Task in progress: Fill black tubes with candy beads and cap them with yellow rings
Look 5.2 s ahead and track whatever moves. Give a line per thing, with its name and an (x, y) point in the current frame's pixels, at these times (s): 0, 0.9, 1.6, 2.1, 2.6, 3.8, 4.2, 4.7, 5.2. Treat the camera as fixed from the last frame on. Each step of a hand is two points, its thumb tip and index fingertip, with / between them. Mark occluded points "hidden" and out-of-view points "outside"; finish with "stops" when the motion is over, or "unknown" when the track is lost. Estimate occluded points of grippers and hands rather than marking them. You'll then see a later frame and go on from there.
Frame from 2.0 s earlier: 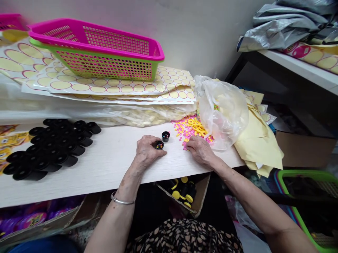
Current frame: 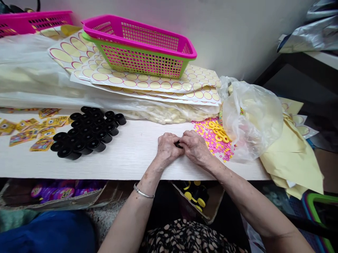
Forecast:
left hand: (183, 148)/(183, 146) (184, 149)/(183, 143) (185, 149)/(183, 142) (184, 149)/(183, 142) (185, 148)/(183, 142) (184, 148)/(183, 142) (185, 148)/(183, 142) (184, 147)/(183, 139) (183, 148)/(182, 135)
right hand: (182, 142)/(179, 146) (204, 137)/(202, 139) (196, 145)/(195, 149) (198, 154)/(195, 159) (201, 160)/(197, 162) (189, 131)/(187, 137) (191, 133)/(188, 139) (187, 134)/(187, 138) (221, 135)/(220, 135)

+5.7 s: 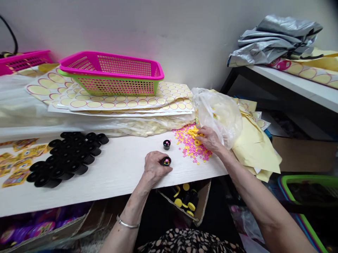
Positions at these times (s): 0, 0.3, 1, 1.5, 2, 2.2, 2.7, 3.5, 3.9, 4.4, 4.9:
black plastic tube: (166, 162) (167, 165) (167, 168) (166, 169) (168, 170) (168, 170) (167, 173) hidden hidden (172, 191) (194, 216)
yellow ring cap: (198, 142) (180, 161) (171, 164) (167, 167) (169, 167) (169, 167) (169, 170) (171, 172) (170, 170) (173, 187) (195, 212)
left hand: (170, 167)/(169, 159) (172, 173)/(170, 162) (172, 172)/(170, 167) (168, 172)/(167, 166) (169, 162)/(171, 164) (169, 162)/(171, 165) (170, 161)/(168, 170) (168, 166)/(165, 177) (164, 163)/(164, 174) (182, 196)/(177, 183) (198, 217)/(201, 210)
right hand: (197, 137)/(197, 138) (180, 153)/(184, 154) (172, 168)/(172, 165) (168, 172)/(168, 170) (171, 172)/(173, 172) (172, 167)/(170, 173) (168, 163)/(170, 170) (161, 182)/(167, 176) (162, 179)/(168, 172) (186, 189)/(175, 185) (191, 228)/(182, 199)

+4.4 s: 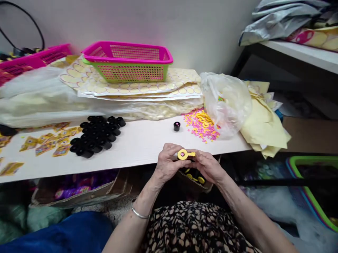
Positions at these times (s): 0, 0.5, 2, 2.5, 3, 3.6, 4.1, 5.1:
black plastic tube: (182, 157) (201, 177) hidden hidden hidden hidden hidden hidden
black plastic tube: (177, 126) (177, 126) (180, 134) (182, 139) (183, 138) (181, 139) (183, 139) (185, 138)
yellow ring cap: (183, 155) (202, 174) hidden hidden hidden hidden hidden hidden
left hand: (190, 161)/(186, 152) (205, 178)/(207, 173) (183, 138)/(182, 134) (184, 141)/(183, 136) (184, 142)/(184, 136) (185, 143)/(184, 137) (187, 142)/(185, 141) (186, 133)/(187, 134)
right hand: (194, 154)/(184, 154) (199, 183)/(191, 165) (208, 131)/(204, 132) (202, 122)/(205, 123) (207, 120)/(205, 120) (204, 126)/(204, 126) (185, 137)/(181, 134) (189, 136)/(189, 139)

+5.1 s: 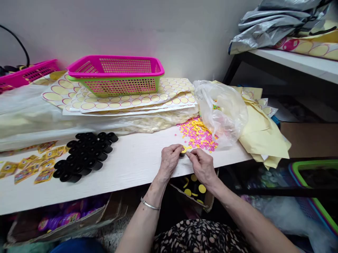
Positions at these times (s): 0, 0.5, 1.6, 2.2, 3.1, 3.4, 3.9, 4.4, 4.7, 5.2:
black plastic tube: (182, 153) (182, 154) (193, 183) (207, 199) hidden hidden hidden hidden hidden hidden
black plastic tube: hidden hidden hidden hidden hidden hidden (156, 150) (172, 144) stops
yellow ring cap: (184, 150) (183, 151) (193, 179) (207, 197) hidden hidden hidden hidden hidden hidden
left hand: (183, 147)/(185, 148) (184, 144)/(184, 151) (200, 187)/(200, 181) (209, 201)/(212, 202) (104, 159)/(97, 163) (101, 161)/(95, 162) (159, 149)/(157, 142) (177, 146)/(174, 137) stops
right hand: (187, 151)/(188, 154) (182, 145)/(183, 150) (202, 180)/(190, 175) (208, 208)/(199, 193) (206, 196)/(194, 187) (204, 163)/(204, 167) (219, 108)/(215, 108) (210, 113)/(208, 112) (210, 116)/(206, 113) (209, 112)/(209, 112)

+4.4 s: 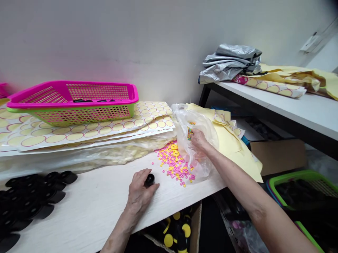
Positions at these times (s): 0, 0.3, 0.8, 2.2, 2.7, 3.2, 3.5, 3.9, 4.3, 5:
black plastic tube: (149, 180) (149, 180) (150, 180) (189, 140) (187, 142) (185, 145) (185, 145) (185, 145) (185, 143) (184, 146)
left hand: (155, 181)/(152, 170) (156, 181)/(152, 171) (157, 181)/(154, 172) (195, 144)/(193, 137) (193, 142)/(193, 142) (191, 150)/(190, 144) (190, 151)/(190, 145) (190, 150)/(189, 146) (190, 149)/(190, 143) (189, 152)/(189, 145)
right hand: (190, 138)/(188, 136) (190, 140)/(187, 138) (189, 136)/(189, 137) (197, 130)/(188, 129) (186, 141)/(181, 128) (191, 131)/(187, 129) (192, 142)/(189, 142) (191, 143)/(188, 143) (187, 139)/(184, 140) (192, 137)/(188, 139)

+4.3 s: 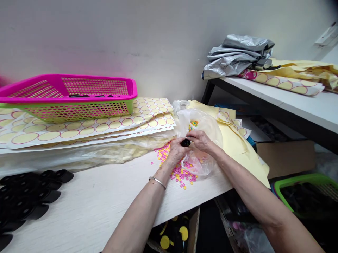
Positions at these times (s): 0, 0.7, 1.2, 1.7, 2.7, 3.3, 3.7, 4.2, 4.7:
black plastic tube: (186, 143) (185, 146) (168, 167) (164, 169) (163, 172) (168, 168) (166, 169) (153, 184) (154, 184)
left hand: (192, 149)/(191, 142) (190, 152)/(190, 145) (176, 176)/(174, 166) (172, 172)/(171, 166) (170, 179)/(169, 170) (176, 176)/(176, 165) (173, 177)/(171, 165) (157, 191)/(157, 180) (159, 191)/(157, 178)
right hand: (189, 138)/(185, 140) (194, 137)/(189, 138) (184, 144)/(179, 134) (155, 180)/(155, 152) (194, 139)/(191, 139) (173, 168)/(171, 171) (179, 150)/(176, 153) (173, 154)/(172, 157) (180, 157)/(178, 157)

